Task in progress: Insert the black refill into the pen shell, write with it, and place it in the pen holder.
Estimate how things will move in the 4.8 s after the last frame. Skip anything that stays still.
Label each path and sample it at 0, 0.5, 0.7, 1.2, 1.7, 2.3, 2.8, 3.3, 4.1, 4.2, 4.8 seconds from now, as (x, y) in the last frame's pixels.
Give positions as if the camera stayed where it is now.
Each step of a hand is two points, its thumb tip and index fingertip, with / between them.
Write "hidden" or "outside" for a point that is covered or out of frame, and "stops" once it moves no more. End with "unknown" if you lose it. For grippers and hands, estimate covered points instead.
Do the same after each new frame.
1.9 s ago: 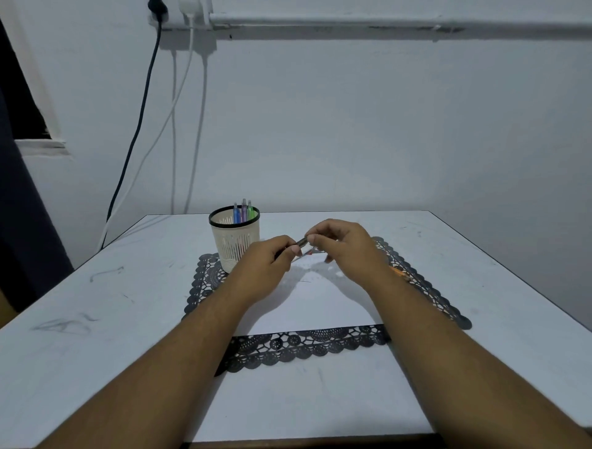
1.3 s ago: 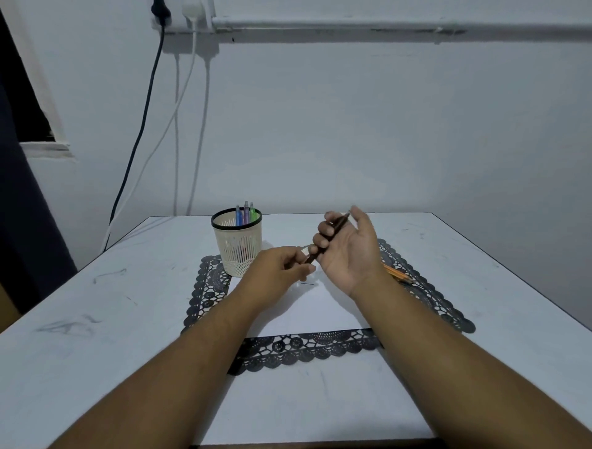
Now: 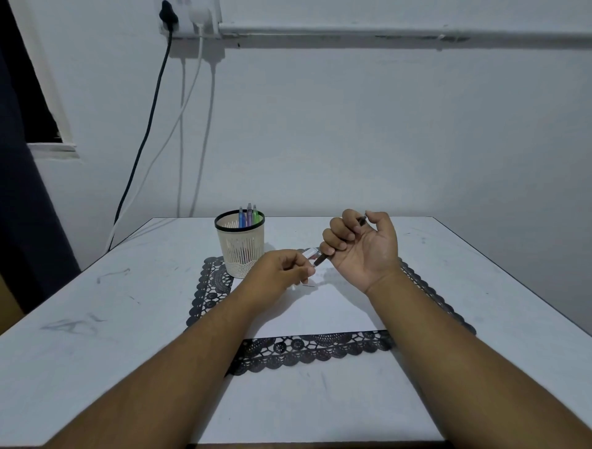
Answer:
right hand: (360, 215)/(359, 233) (360, 213)/(351, 229) (359, 212)/(344, 226) (357, 216)/(353, 237) (361, 216)/(359, 237) (362, 216)/(360, 238) (362, 217)/(360, 237) (361, 216)/(359, 237) (370, 216)/(362, 235) (371, 217)/(363, 235) (369, 219)/(367, 235)

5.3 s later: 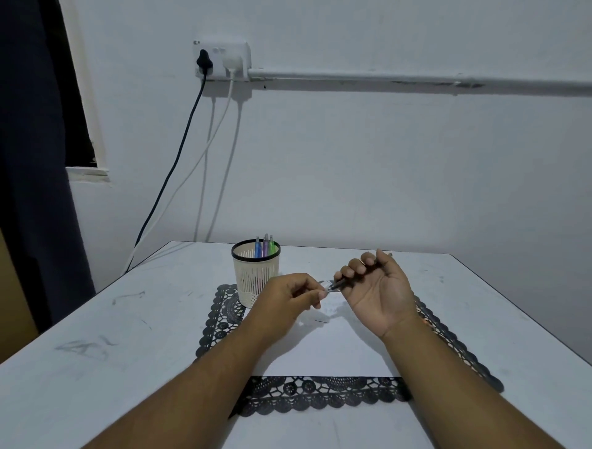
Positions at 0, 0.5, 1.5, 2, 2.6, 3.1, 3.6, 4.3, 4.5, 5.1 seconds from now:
black pen: (357, 273) (374, 276) (352, 296) (347, 295) (346, 296) (369, 280) (396, 274) (383, 281) (380, 283) (370, 283)
left hand: (323, 294)/(323, 298) (266, 307)/(267, 311) (285, 330)/(285, 313) (286, 333)/(287, 313) (286, 331)/(287, 312) (286, 331)/(286, 312) (285, 332)/(286, 312) (315, 321)/(306, 303) (301, 311)/(306, 300) (317, 318)/(323, 310)
right hand: (371, 250)/(369, 266) (352, 271)/(350, 274) (329, 317)/(329, 313) (326, 321)/(327, 318) (323, 322)/(324, 316) (348, 279)/(339, 288) (391, 253)/(382, 255) (406, 252)/(394, 284) (404, 257)/(398, 284) (397, 252)/(383, 284)

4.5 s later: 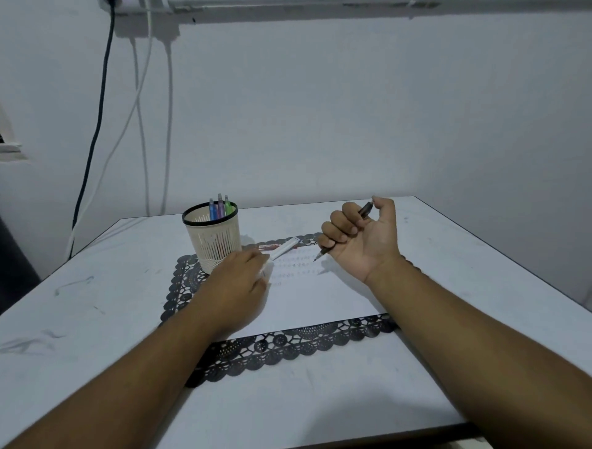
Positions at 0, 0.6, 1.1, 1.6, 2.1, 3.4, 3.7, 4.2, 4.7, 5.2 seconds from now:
black pen: (345, 230) (334, 232) (323, 236) (320, 238) (309, 235) (318, 246) (317, 248) (317, 248) (325, 244) (322, 247)
left hand: (267, 271)/(272, 259) (283, 275)/(289, 266) (291, 277)/(293, 278) (287, 277)/(288, 284) (274, 266)/(276, 272) (246, 287)/(252, 295) (255, 281)/(259, 292) (259, 277)/(262, 285) stops
right hand: (367, 199)/(363, 228) (359, 196)/(347, 230) (341, 205)/(337, 236) (341, 202)/(332, 238) (304, 223)/(297, 238) (298, 272)/(299, 271) (298, 275)/(299, 272) (296, 274)/(299, 272) (303, 269)/(306, 268) (303, 273)/(308, 271)

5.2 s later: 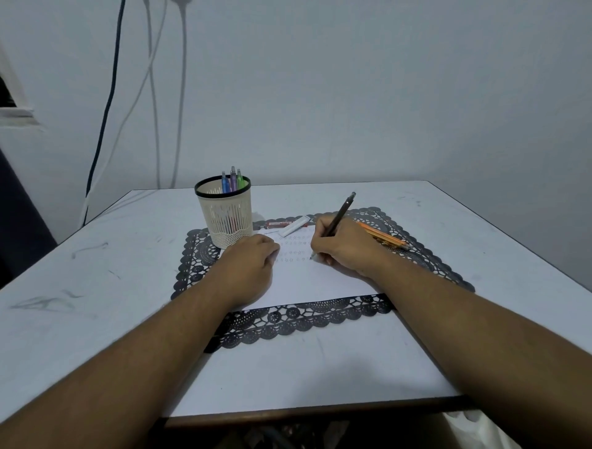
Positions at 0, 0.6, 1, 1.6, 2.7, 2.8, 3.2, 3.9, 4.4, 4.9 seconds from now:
black pen: (335, 223) (367, 200) (365, 202) (359, 203) (333, 209) (331, 205) (344, 220) (335, 222) (335, 222) (367, 204)
left hand: (271, 251)/(275, 258) (269, 252)/(272, 262) (268, 253)/(272, 262) (270, 252)/(273, 260) (301, 248)/(301, 255) (297, 243)/(296, 250) (283, 255)/(282, 242) (302, 275)/(290, 247) (303, 274)/(290, 246) (279, 228)/(278, 208)
right hand: (314, 248)/(319, 245) (348, 195)/(348, 182) (390, 171)/(380, 200) (383, 172)/(375, 202) (350, 172)/(337, 207) (326, 182)/(321, 209) (320, 245)/(321, 237) (314, 246)/(319, 243) (314, 246)/(316, 243) (336, 217)/(345, 214)

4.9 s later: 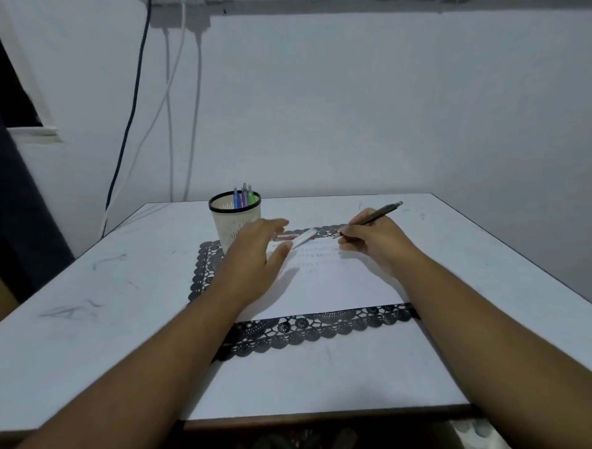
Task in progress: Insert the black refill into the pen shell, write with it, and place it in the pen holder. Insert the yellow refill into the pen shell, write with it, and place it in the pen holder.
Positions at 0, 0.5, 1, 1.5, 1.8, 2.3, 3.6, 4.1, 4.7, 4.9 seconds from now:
black pen: (372, 218) (328, 184) (238, 171) (236, 199) stops
yellow pen: (385, 249) (385, 249) (385, 249) (385, 249) (385, 249) (375, 243) (292, 246) (289, 247) (285, 247) (289, 249)
left hand: (289, 241)/(287, 222) (259, 236)/(206, 200) (252, 234)/(215, 202) (238, 223)/(197, 193) (286, 245)/(278, 261) (295, 267)/(297, 256) (295, 252)/(293, 241) (289, 248)/(289, 243) (284, 249)/(287, 247) (290, 250)/(293, 251)
right hand: (342, 230)/(351, 227) (318, 192)/(328, 177) (242, 181)/(238, 144) (259, 183)/(258, 178) (292, 270)/(307, 275) (377, 255)/(382, 247) (307, 241)/(306, 249) (312, 240)/(309, 241) (317, 244)/(312, 243) (314, 249)/(312, 248)

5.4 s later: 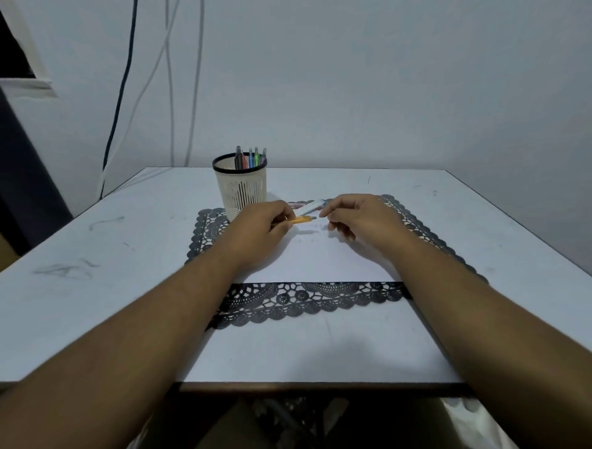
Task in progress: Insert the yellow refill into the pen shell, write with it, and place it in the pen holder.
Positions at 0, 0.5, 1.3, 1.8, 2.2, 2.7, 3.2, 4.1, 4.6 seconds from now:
yellow pen: (290, 221) (291, 222) (289, 235) (294, 241) stops
white and blue refill case: (310, 207) (310, 207) (310, 207) (310, 207) (310, 207) (308, 208) (306, 194) (295, 194) (298, 191)
small silver pen cap: hidden hidden (319, 225) (312, 228) (308, 235) stops
left hand: (290, 221)/(294, 224) (291, 222)/(294, 224) (284, 232)/(296, 230) (287, 241)/(292, 231) (285, 241)/(292, 239) (290, 241)/(296, 238) (291, 227)/(295, 215) (290, 200)/(295, 199) (287, 197)/(291, 187)
right hand: (334, 218)/(326, 218) (319, 222)/(317, 224) (323, 222)/(322, 225) (319, 226)/(315, 231) (313, 233)/(311, 234) (320, 199)/(309, 196) (317, 190)/(317, 193) (313, 190)/(306, 184) (315, 184)/(309, 192)

